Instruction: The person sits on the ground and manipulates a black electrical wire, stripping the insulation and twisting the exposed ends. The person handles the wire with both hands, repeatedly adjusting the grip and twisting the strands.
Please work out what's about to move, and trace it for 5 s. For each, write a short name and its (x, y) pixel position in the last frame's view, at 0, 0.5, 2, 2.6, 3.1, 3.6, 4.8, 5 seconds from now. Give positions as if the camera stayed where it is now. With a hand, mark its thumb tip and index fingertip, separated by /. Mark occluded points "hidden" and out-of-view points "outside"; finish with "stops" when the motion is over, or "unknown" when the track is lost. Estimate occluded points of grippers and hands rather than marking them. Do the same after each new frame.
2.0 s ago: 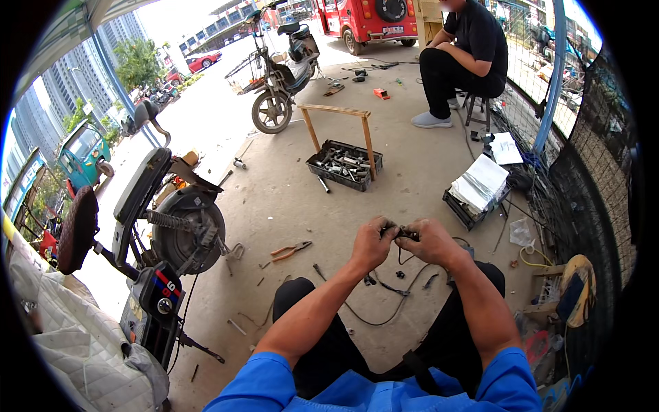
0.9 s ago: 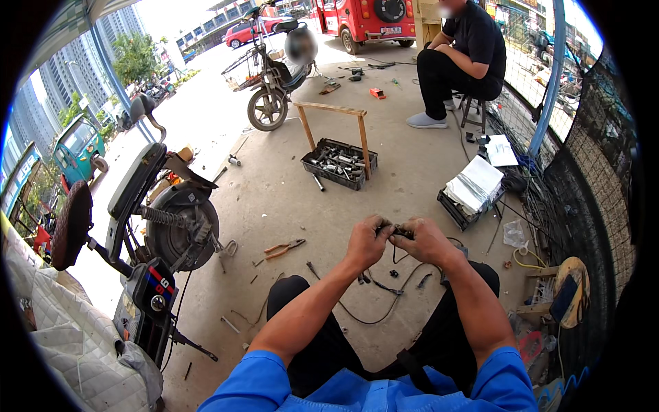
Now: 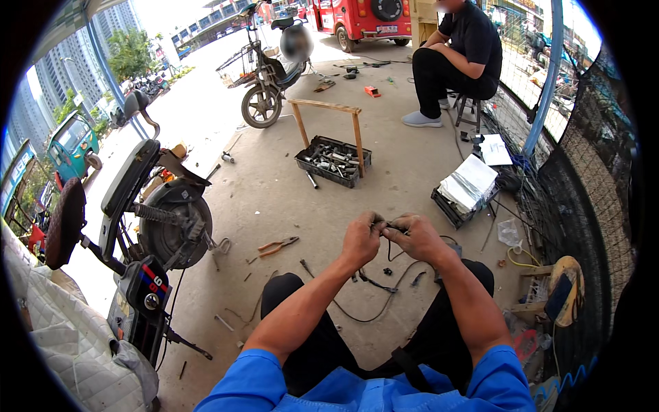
black electrical cable with plug: (387, 232) (385, 227) (378, 220) (377, 220) (365, 213) (366, 215) (353, 208) (355, 209)
roll of black electrical tape: (398, 228) (396, 222) (390, 221) (389, 220) (387, 221) (393, 221) (395, 228) (395, 229)
left hand: (382, 224)/(380, 225) (377, 216)/(374, 218) (367, 208)/(366, 212) (363, 206)/(365, 213) (352, 197)/(355, 205) (357, 200)/(359, 207) (339, 193)/(344, 200) (343, 195)/(347, 202)
right hand: (386, 233)/(391, 230) (383, 230)/(384, 227) (382, 226)/(392, 233) (386, 225)/(391, 230) (386, 227)/(388, 229) (387, 219)/(402, 236) (395, 228)/(394, 229) (394, 228)/(396, 233)

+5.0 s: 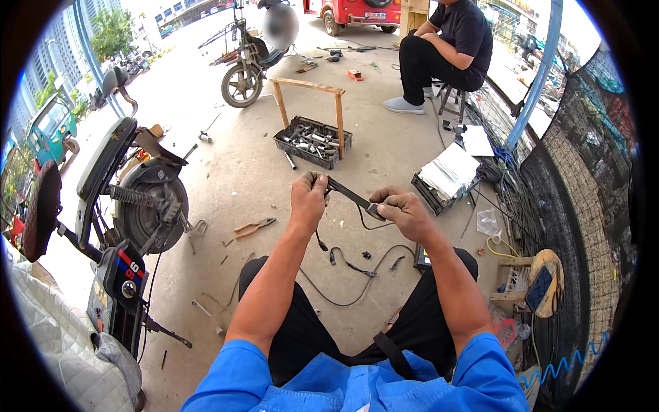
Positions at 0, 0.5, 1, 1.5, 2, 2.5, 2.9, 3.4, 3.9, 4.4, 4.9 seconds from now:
left hand: (325, 175)/(328, 182) (331, 179)/(334, 187) (319, 173)/(323, 179) (313, 169)/(318, 177) (319, 171)/(323, 179) (319, 171)/(324, 180) (311, 169)/(316, 178) (317, 170)/(322, 180) (319, 171)/(323, 181) (313, 171)/(318, 180) (319, 171)/(323, 182)
right hand: (377, 210)/(378, 216) (372, 210)/(375, 218) (378, 208)/(395, 219) (385, 211)/(394, 219) (384, 216)/(381, 215) (389, 211)/(385, 216) (392, 211)/(388, 214) (388, 191)/(386, 214) (383, 203)/(383, 210) (389, 201)/(390, 208) (389, 207)/(382, 206)

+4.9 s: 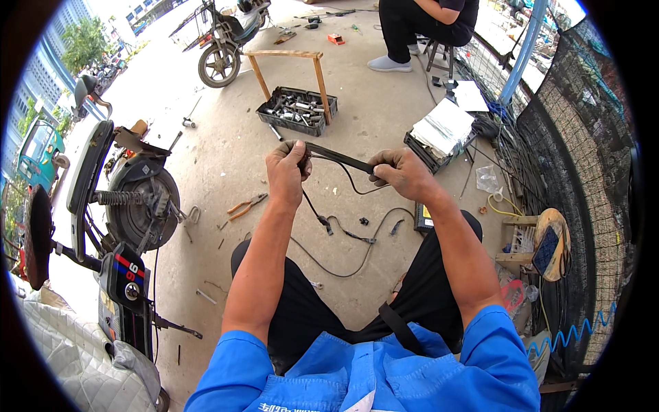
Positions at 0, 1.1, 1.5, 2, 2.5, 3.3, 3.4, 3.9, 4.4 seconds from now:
black electrical cable with plug: (319, 157) (329, 167) (331, 169) (347, 176) (372, 204) (357, 191) (364, 193) (374, 204) (373, 208)
roll of black electrical tape: (378, 171) (401, 155) (402, 156) (394, 178) (385, 195) stops
strip of black electrical tape: hidden hidden hidden (336, 182) (376, 202) (373, 197) (378, 203) stops
left hand: (300, 140)/(306, 150) (316, 149)/(319, 155) (317, 149)/(320, 158) (342, 162)/(343, 168) (372, 192)/(380, 189) (352, 182)/(355, 177) (358, 187)/(362, 180) (375, 197)/(377, 191) (380, 200)/(375, 196)
right hand: (380, 170)/(372, 170) (401, 145)/(395, 152) (402, 144)/(397, 150) (393, 174)/(393, 180) (386, 194)/(382, 200) (390, 189)/(387, 195) (390, 191)/(387, 196) (387, 195)/(384, 198) (384, 194)/(384, 198)

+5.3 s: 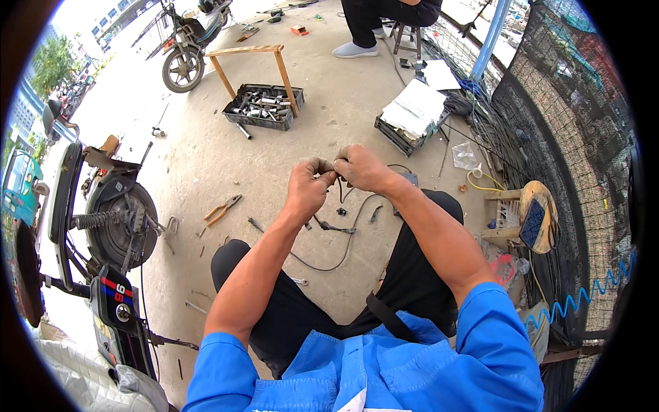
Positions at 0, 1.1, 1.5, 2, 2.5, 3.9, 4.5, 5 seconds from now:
black electrical cable with plug: (338, 177) (325, 164) (324, 160) (316, 157) (312, 157) (302, 158) (299, 137) (300, 135)
strip of black electrical tape: (332, 170) (318, 157) (319, 152) (311, 150) (310, 149) (318, 157) (333, 135) (328, 139)
left hand: (334, 174)/(333, 175) (314, 153)/(314, 159) (313, 147)/(314, 154) (305, 143)/(307, 151) (304, 143)/(300, 145) (281, 136)/(295, 136) (299, 154)/(281, 132) (283, 142)/(292, 144)
right hand: (340, 163)/(340, 169) (399, 187)/(400, 180) (401, 193)/(404, 181) (356, 147)/(354, 135) (313, 159)/(312, 154) (326, 147)/(317, 151) (338, 130)/(325, 133) (339, 129)/(329, 130)

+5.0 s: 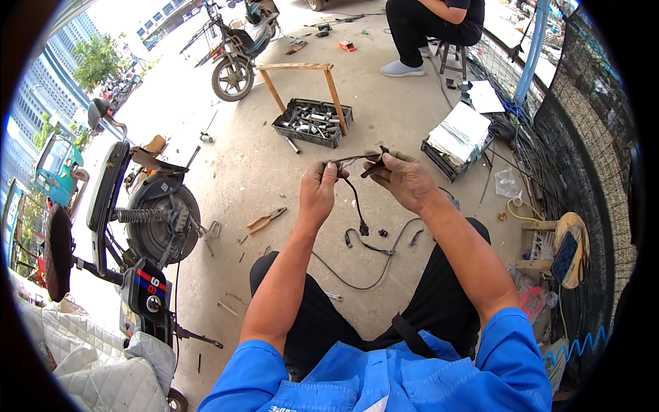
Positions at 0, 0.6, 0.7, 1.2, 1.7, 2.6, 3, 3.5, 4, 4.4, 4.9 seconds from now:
strip of black electrical tape: (375, 165) (376, 166) (376, 166) (375, 168) (372, 170) (371, 169) (371, 167) (356, 175) stops
left hand: (331, 164)/(340, 165) (328, 168)/(345, 173) (328, 168)/(344, 173) (333, 174)/(343, 173) (348, 174)/(350, 173) (339, 175)/(343, 169) (338, 175)/(340, 169) (344, 177)/(346, 169) stops
right hand: (386, 155)/(376, 155) (386, 153)/(375, 155) (385, 154)/(375, 155) (383, 156)/(375, 156) (379, 160)/(372, 160) (374, 166)/(371, 165) (375, 167)/(370, 164) (361, 183)/(355, 177) stops

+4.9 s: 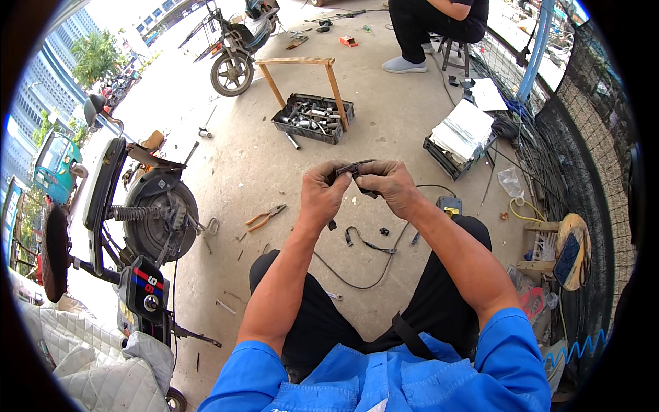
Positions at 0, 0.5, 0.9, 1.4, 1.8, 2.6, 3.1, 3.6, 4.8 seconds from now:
strip of black electrical tape: (356, 174) (357, 183) (358, 177) (357, 179) (354, 176) (354, 170) (354, 169) (353, 174) (364, 191)
left hand: (348, 176)/(351, 168) (346, 173)/(350, 168) (346, 172)/(350, 168) (351, 175)/(355, 169) (346, 173)/(345, 166) (339, 165)/(339, 160) (342, 172)/(345, 163) (346, 174)/(350, 166) (348, 176)/(353, 170)
right hand: (359, 180)/(353, 175) (359, 176)/(351, 175) (363, 170)/(353, 172) (358, 171)/(353, 172) (357, 170)/(353, 173) (357, 166)/(352, 170) (357, 166)/(351, 169) (356, 168)/(350, 171) (362, 171)/(357, 177)

